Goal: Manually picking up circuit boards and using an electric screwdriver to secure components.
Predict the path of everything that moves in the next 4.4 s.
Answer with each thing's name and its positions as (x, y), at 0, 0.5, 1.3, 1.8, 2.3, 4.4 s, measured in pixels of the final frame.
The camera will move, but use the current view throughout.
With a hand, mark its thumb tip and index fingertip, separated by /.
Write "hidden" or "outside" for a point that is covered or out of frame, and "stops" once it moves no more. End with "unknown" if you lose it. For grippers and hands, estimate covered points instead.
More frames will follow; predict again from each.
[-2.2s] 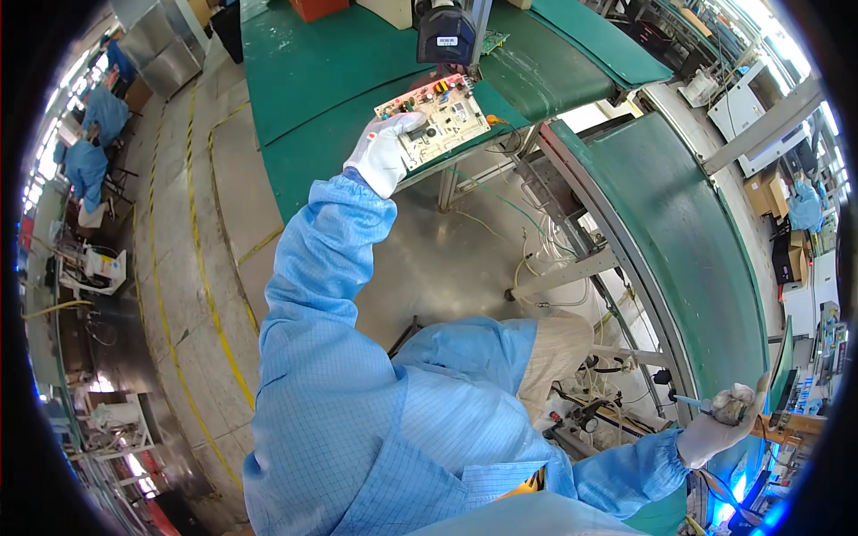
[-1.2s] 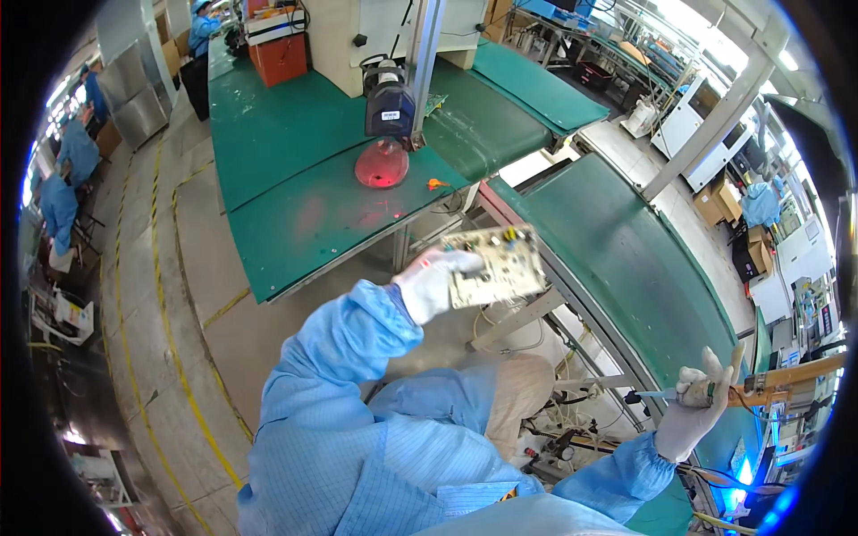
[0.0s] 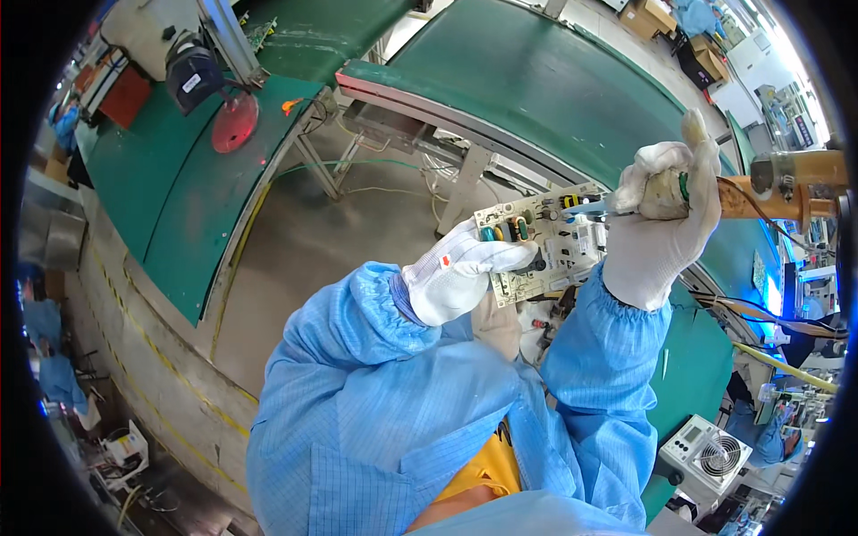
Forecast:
cream circuit board with green underside: (543, 244) (548, 259) (547, 251) (548, 256) (545, 249) (465, 137)
copper-colored dispensing tool with blue tip: (697, 196) (694, 206) (702, 203) (700, 210) (705, 213) (723, 247)
left hand: (509, 253)/(528, 248) (521, 271)/(538, 264) (524, 275)/(537, 243) (519, 262)/(535, 244) (502, 251)/(518, 235) (443, 150)/(464, 139)
right hand: (717, 156)/(682, 113) (710, 166)/(679, 129) (714, 167)/(682, 134) (723, 174)/(688, 153) (730, 186)/(692, 150) (759, 241)/(735, 203)

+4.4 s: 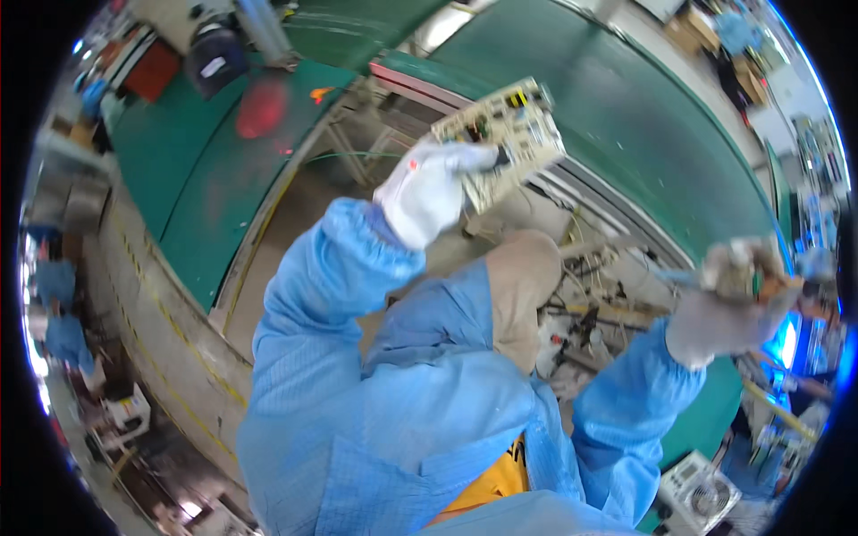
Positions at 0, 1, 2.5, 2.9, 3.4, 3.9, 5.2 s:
cream circuit board with green underside: (500, 142) (289, 25) stops
cream circuit board with green underside: hidden (795, 290) (774, 297) (768, 255) (665, 135) (560, 57) (178, 196)
copper-colored dispensing tool with blue tip: (751, 284) (716, 453) (716, 453) (716, 453) (716, 453) (716, 453) (764, 253)
left hand: (474, 153)/(498, 144) (547, 79)/(561, 51) (594, 152)/(610, 131) (610, 156)/(615, 130) (667, 173)/(691, 138) (542, 52)/(540, 44) (224, 189)/(216, 175)
right hand: (792, 295)/(775, 250) (733, 243)/(718, 254) (767, 281)/(776, 299) (764, 255)/(771, 256) (674, 180)/(689, 160) (789, 259)/(767, 221) (777, 258)/(781, 214)

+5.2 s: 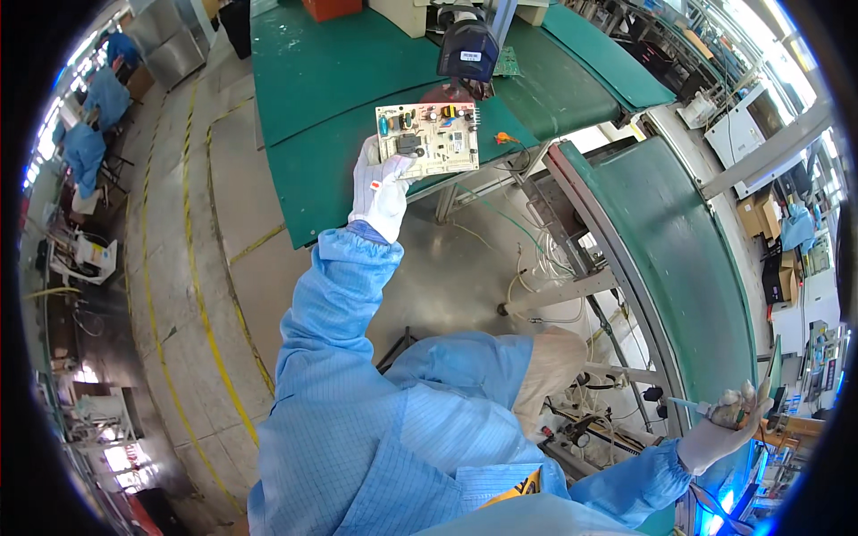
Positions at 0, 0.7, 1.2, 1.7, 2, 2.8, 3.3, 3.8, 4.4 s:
cream circuit board with green underside: (428, 139) (429, 124) (439, 111) (478, 148) (568, 271) (648, 332) (646, 388) (643, 396) (636, 390)
left hand: (405, 155)/(398, 136) (408, 142)/(400, 128) (415, 125)/(410, 113) (440, 129)/(457, 131) (551, 249)/(554, 245) (628, 331)/(643, 317) (638, 394)/(652, 363) (635, 405)/(648, 373) (623, 398)/(639, 372)
right hand: (754, 409)/(766, 384) (766, 412)/(762, 382) (763, 415)/(759, 388) (759, 421)/(755, 394) (759, 419)/(753, 394) (762, 391)/(758, 362) (755, 392)/(755, 357) (753, 392)/(748, 366) (759, 400)/(749, 371)

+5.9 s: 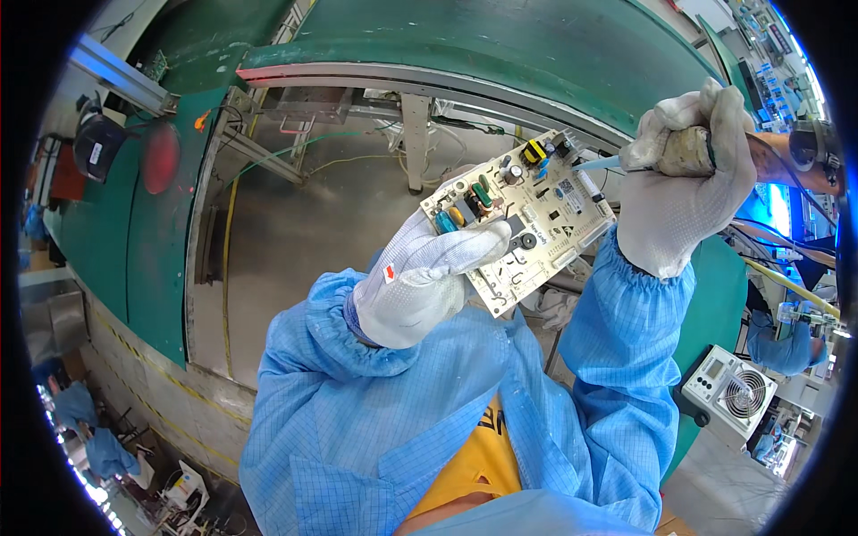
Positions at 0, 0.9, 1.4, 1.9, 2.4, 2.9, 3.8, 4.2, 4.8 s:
cream circuit board with green underside: (519, 222) (504, 200) (499, 203) (379, 78) (205, 29) (183, 58) stops
cream circuit board with green underside: hidden hidden hidden hidden (756, 174) (756, 174) (756, 174) (751, 165) (740, 145)
copper-colored dispensing tool with blue tip: (717, 153) (721, 162) (724, 163) (751, 171) (751, 277) stops
left hand: (495, 239)/(511, 188) (468, 207)/(488, 185) (465, 207)/(485, 187) (372, 111)/(387, 90) (204, 46)/(186, 34) outside (482, 44)/(497, 24) (477, 43)/(493, 29) (492, 43)/(500, 29)
right hand: (725, 101)/(686, 89) (720, 121)/(700, 84) (773, 151)/(710, 99) (797, 190)/(757, 143) (758, 175)/(723, 150) (720, 137)/(697, 129) (730, 168)/(745, 180) (738, 168)/(744, 163) (740, 148)/(742, 150)

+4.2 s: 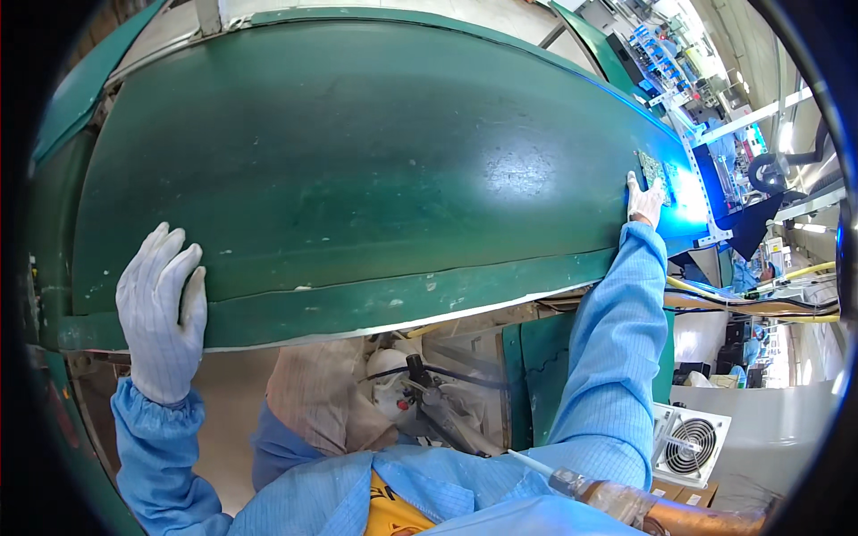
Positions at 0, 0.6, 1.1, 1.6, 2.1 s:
cream circuit board with green underside: (652, 176) (635, 165) (509, 85) (171, 413) hidden
left hand: (188, 275)/(190, 252) (201, 269)/(196, 249) (260, 323)/(235, 293) (238, 363)/(281, 326) (95, 449)/(78, 416)
right hand: (634, 182)/(641, 170) (635, 167)/(637, 165) (607, 141)/(586, 117) (349, 374)/(369, 352) outside/(602, 503)

